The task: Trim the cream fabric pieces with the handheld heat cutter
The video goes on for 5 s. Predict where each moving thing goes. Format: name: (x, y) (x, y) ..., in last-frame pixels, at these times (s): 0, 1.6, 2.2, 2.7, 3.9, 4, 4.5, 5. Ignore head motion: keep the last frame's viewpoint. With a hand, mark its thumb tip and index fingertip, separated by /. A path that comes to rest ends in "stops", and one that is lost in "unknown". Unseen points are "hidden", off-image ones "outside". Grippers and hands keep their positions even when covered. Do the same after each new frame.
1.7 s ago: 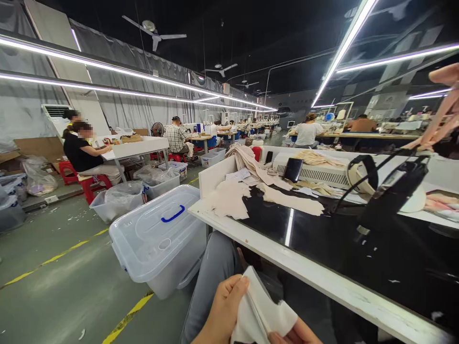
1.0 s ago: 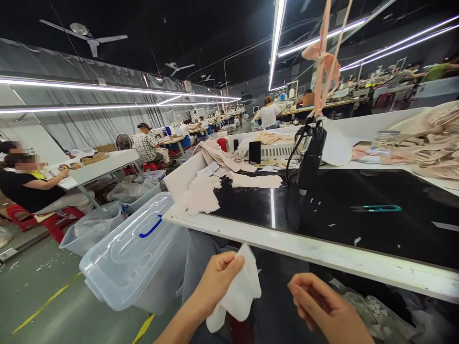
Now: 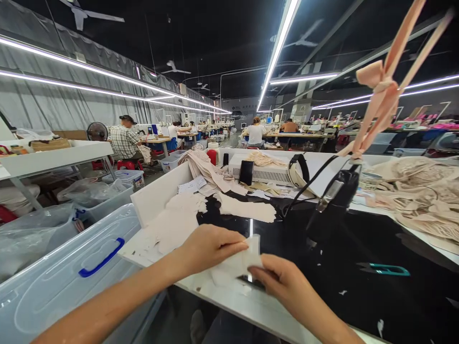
cream fabric piece: (235, 262) (232, 252) (235, 250) stops
black handheld heat cutter: (333, 203) hidden (322, 217) (314, 215) stops
left hand: (247, 248)/(232, 256) (265, 286)/(257, 284) (270, 276)/(269, 283) (273, 275)/(271, 283) (270, 285)/(271, 279) stops

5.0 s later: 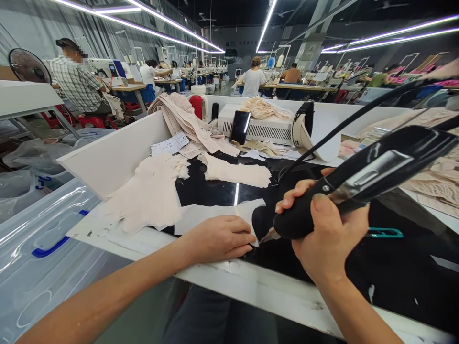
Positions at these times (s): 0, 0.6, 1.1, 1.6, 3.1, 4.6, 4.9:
cream fabric piece: (219, 215) (219, 215) (219, 215) (219, 215) (215, 236) (218, 235) (220, 236)
black handheld heat cutter: (353, 184) (348, 186) (348, 187) (346, 187) (367, 172) (371, 179) (379, 180)
left hand: (254, 248)/(255, 243) (253, 248)/(256, 243) (252, 247)/(257, 242) (252, 247)/(258, 240) (268, 243)/(266, 236) (264, 239)/(268, 235) (255, 237)/(256, 237)
right hand: (306, 189)/(321, 184) (299, 190)/(317, 185) (299, 191)/(317, 185) (296, 192)/(314, 187) (325, 173)/(336, 180) (326, 182)/(335, 186) (330, 181)/(339, 186)

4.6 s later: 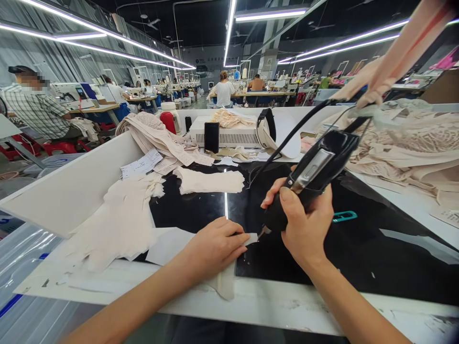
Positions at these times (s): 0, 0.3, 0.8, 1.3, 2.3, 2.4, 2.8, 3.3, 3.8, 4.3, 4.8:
black handheld heat cutter: (310, 177) (314, 177) (313, 176) (315, 175) (306, 174) (299, 174) (293, 175) (305, 175) (303, 182) (312, 182) (316, 184)
left hand: (245, 246)/(249, 241) (237, 246)/(239, 245) (235, 244)/(236, 251) (232, 245)/(237, 252) (231, 244)/(242, 249) (232, 245)/(243, 248) (233, 246)/(244, 248) (229, 245)/(242, 250) (229, 244)/(245, 247) (228, 244)/(242, 249) (219, 246)/(234, 249)
right hand: (277, 185)/(289, 186) (279, 184)/(291, 186) (276, 184)/(291, 186) (277, 184)/(296, 184) (273, 181)/(286, 180) (267, 182)/(280, 181) (262, 183)/(275, 185) (273, 182)/(287, 183) (269, 192)/(281, 189) (279, 188)/(293, 186) (276, 192)/(293, 191)

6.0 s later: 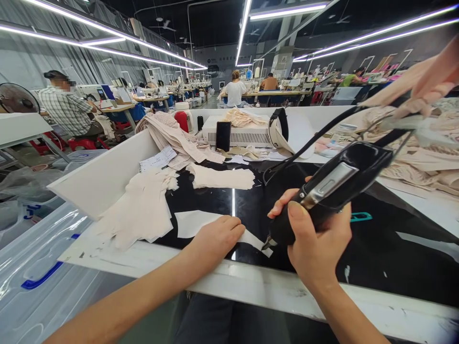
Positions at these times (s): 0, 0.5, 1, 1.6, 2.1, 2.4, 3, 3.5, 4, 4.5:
black handheld heat cutter: (326, 192) (325, 194) (328, 196) (309, 175) (302, 172) (300, 171) (297, 171) (325, 185) stops
left hand: (229, 233)/(238, 240) (229, 236)/(236, 242) (246, 265)/(252, 247) (251, 282)/(255, 250) (251, 284)/(257, 251) (250, 282)/(256, 250) (251, 282)/(256, 250) (250, 281)/(254, 249) (241, 246)/(245, 241) (234, 242)/(243, 246)
right hand: (283, 199)/(301, 198) (283, 201)/(300, 200) (281, 206)/(300, 201) (276, 182)/(291, 181) (269, 182)/(282, 181) (268, 180)/(281, 179) (268, 180)/(280, 179) (286, 193)/(300, 189) (282, 194)/(295, 192) (283, 196)/(296, 192)

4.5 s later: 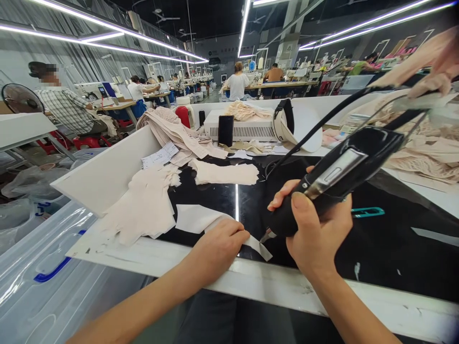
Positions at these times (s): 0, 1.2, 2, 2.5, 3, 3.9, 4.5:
black handheld heat cutter: (333, 180) (331, 180) (336, 182) (312, 173) (302, 169) (305, 171) (294, 169)
left hand: (238, 237)/(246, 242) (252, 257)/(250, 247) (254, 271)/(255, 249) (257, 271)/(256, 250) (256, 273)/(257, 252) (248, 274)/(247, 251) (251, 279)/(250, 252)
right hand: (289, 190)/(303, 186) (288, 186)/(308, 180) (290, 189)/(309, 182) (277, 181)/(293, 178) (268, 179)/(284, 179) (265, 182)/(285, 173) (258, 180)/(277, 171)

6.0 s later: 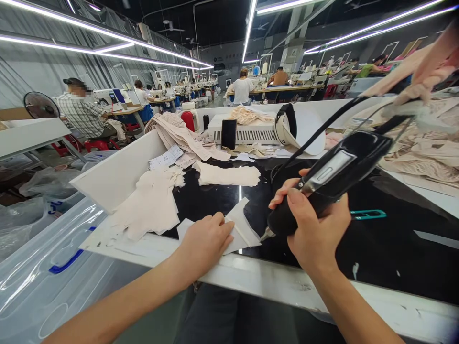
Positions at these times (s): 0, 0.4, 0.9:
left hand: (224, 236)/(225, 235) (223, 236)/(220, 240) (253, 249)/(254, 254)

